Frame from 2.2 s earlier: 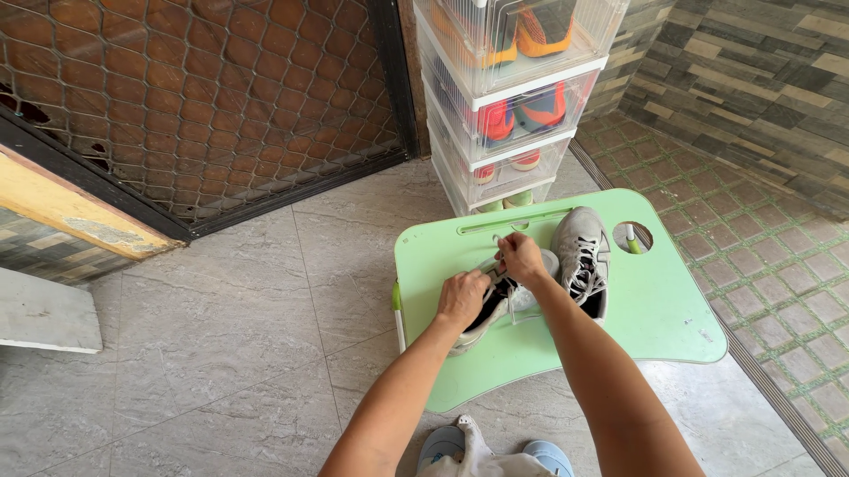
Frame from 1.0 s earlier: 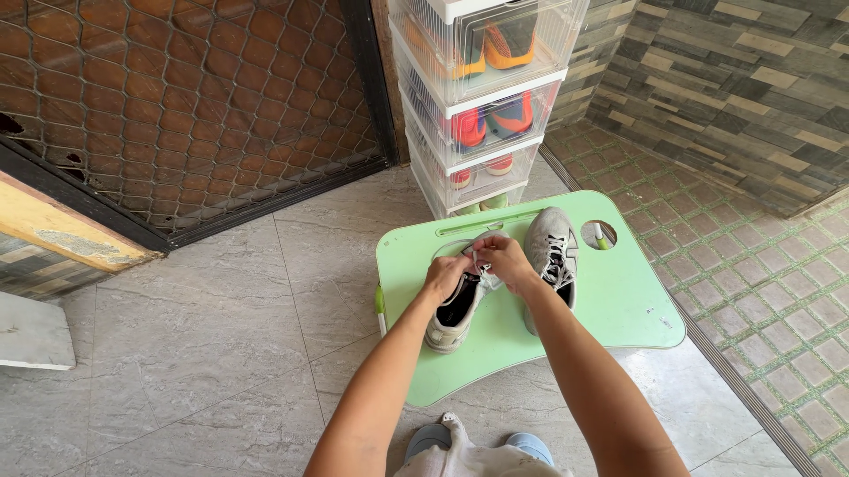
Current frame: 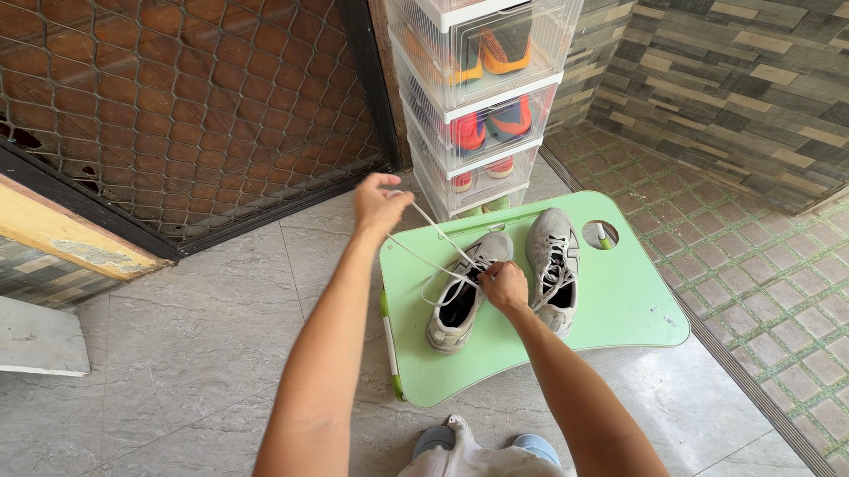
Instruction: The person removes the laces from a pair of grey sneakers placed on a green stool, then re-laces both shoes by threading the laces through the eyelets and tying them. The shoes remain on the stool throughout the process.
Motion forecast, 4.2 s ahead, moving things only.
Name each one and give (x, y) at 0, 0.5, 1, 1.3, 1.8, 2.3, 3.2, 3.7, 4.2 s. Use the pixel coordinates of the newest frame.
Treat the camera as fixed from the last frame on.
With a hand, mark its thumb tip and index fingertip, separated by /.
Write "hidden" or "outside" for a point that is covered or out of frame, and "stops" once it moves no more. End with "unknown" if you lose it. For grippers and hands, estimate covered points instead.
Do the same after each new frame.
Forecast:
white shoelace: (451, 249) (456, 270) (477, 265) (478, 270) (478, 270) (481, 274) (481, 265) (488, 263) (475, 265)
left hand: (409, 197)/(396, 180) (436, 257)/(432, 244) (452, 274)/(455, 277) (445, 273)/(448, 273) (478, 294)/(471, 287) (473, 292)/(469, 288) (471, 291)/(459, 268) stops
right hand: (481, 276)/(488, 275) (486, 276)/(491, 277) (491, 269)/(493, 271) (490, 272)/(489, 273) (490, 287)/(487, 281) (502, 270)/(503, 268) (499, 275)/(498, 274) (526, 251)/(525, 251) (491, 287)/(484, 278)

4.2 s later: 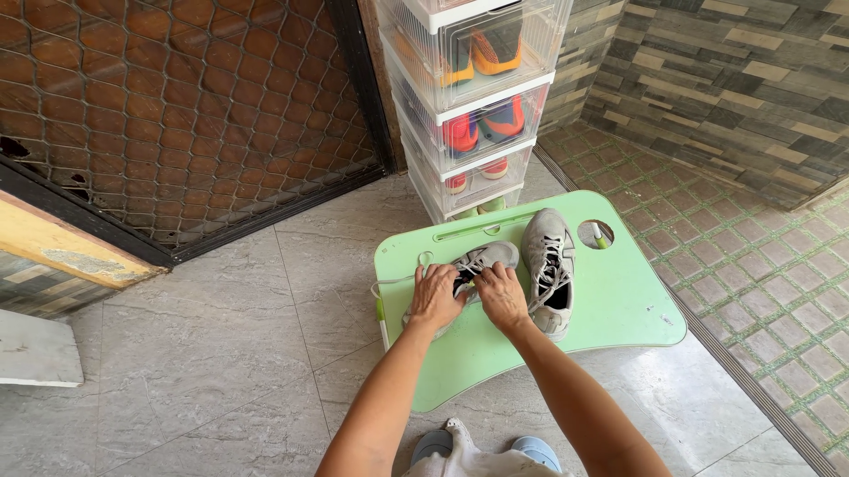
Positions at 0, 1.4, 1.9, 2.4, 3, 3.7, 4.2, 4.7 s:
white shoelace: (470, 266) (486, 264) (474, 268) (472, 267) (479, 265) (491, 260) (488, 264) (474, 264)
left hand: (465, 296)/(454, 272) (429, 285)/(440, 276) (431, 285)/(442, 276) (431, 285)/(442, 276) (432, 284)/(441, 275) (433, 282)/(440, 275) (467, 280)/(462, 269) (475, 285)/(469, 283)
right hand: (486, 289)/(479, 280) (571, 227)/(571, 230) (488, 278)/(483, 267) (484, 284)/(482, 280) (516, 266)/(511, 260) (570, 227)/(569, 229) (541, 247)/(542, 242) (484, 281)/(486, 275)

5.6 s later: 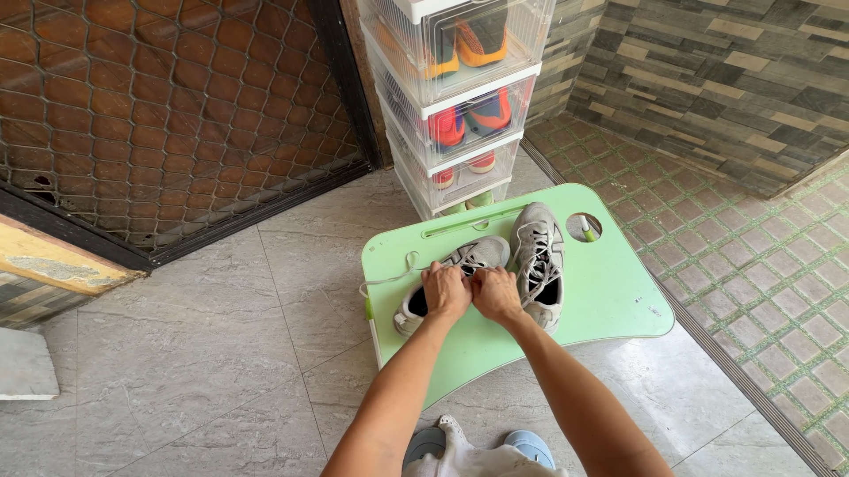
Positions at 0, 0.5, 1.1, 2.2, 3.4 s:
left hand: (465, 278)/(461, 280) (459, 277)/(457, 281) (445, 269)/(444, 259) (460, 288)/(459, 278) (447, 289)/(451, 288)
right hand: (475, 283)/(476, 283) (484, 281)/(485, 280) (485, 259)/(480, 253) (473, 270)/(479, 275) (484, 257)/(488, 252)

